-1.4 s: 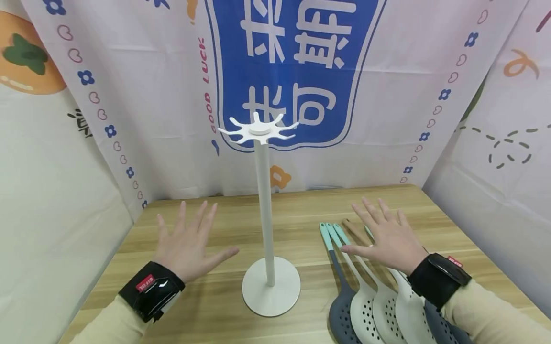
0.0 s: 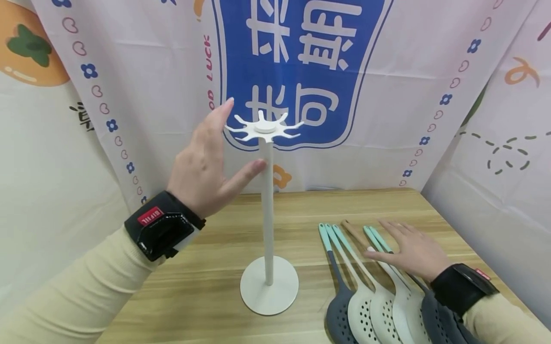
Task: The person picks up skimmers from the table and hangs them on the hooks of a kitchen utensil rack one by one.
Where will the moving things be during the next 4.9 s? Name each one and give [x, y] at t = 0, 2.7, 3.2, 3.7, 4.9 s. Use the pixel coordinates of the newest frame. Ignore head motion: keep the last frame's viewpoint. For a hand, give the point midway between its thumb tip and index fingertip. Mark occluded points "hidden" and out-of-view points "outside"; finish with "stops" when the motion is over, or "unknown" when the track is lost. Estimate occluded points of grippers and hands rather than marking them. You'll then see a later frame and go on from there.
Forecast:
dark gray skimmer with mint handle: hidden hidden hidden [434, 259] [422, 248]
left hand: [238, 132] [249, 131] [252, 132] [252, 130] [247, 130]

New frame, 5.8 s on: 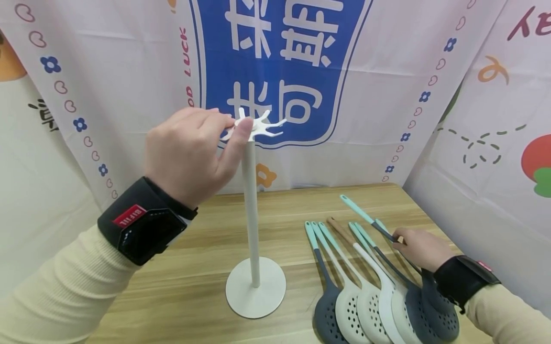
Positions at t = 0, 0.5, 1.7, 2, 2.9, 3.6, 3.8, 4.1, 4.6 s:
dark gray skimmer with mint handle: [395, 241] [389, 241] [380, 240] [378, 242] [368, 243] [362, 243] [360, 242] [358, 242] [354, 241]
right hand: [385, 244] [379, 244] [366, 245] [364, 245] [353, 248] [348, 247] [346, 246] [344, 246] [340, 246]

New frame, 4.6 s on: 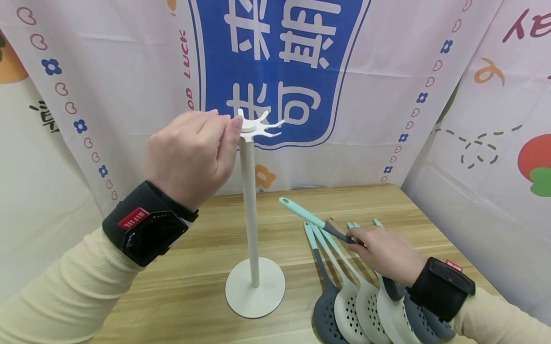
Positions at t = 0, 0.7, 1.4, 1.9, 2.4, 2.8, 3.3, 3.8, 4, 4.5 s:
dark gray skimmer with mint handle: [352, 241] [343, 234] [337, 231] [332, 227] [326, 223] [323, 219] [321, 214] [317, 209] [316, 206] [313, 200]
right hand: [339, 245] [332, 238] [325, 236] [320, 232] [315, 230] [315, 230] [312, 224] [309, 219] [308, 217] [305, 211]

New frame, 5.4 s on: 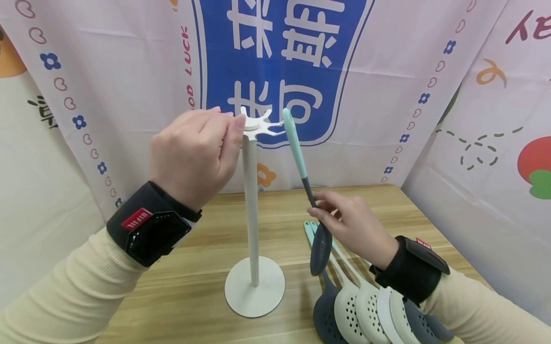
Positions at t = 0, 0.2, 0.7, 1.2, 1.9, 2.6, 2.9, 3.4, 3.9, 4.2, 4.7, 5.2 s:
dark gray skimmer with mint handle: [311, 196] [310, 196] [308, 198] [303, 199] [296, 204] [287, 204] [285, 204] [280, 199] stops
left hand: [227, 131] [227, 131] [227, 131] [226, 132] [231, 132] [234, 130] [236, 140] [239, 156] [241, 154] [240, 150] [237, 146] [233, 142]
right hand: [303, 207] [302, 207] [300, 209] [295, 212] [287, 223] [281, 229] [280, 230] [284, 231] [295, 233] [299, 234] [309, 235] [328, 234]

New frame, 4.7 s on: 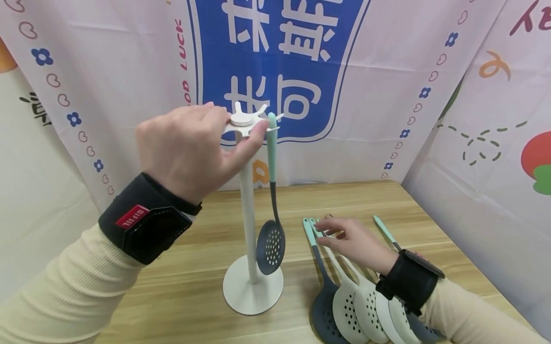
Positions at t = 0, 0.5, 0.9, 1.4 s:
left hand: [229, 142] [226, 138] [227, 137] [228, 131]
right hand: [306, 234] [326, 231] [337, 233] [355, 235]

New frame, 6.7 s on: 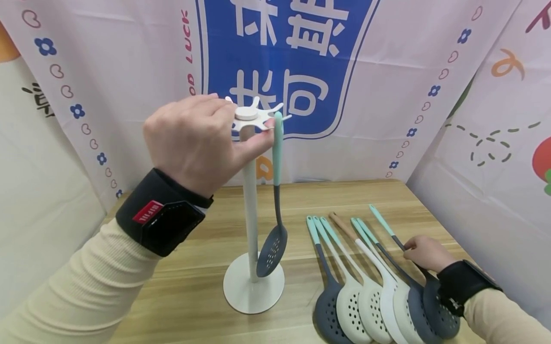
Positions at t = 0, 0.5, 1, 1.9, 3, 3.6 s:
left hand: [238, 136] [242, 122] [242, 120] [245, 114] [236, 128] [239, 122]

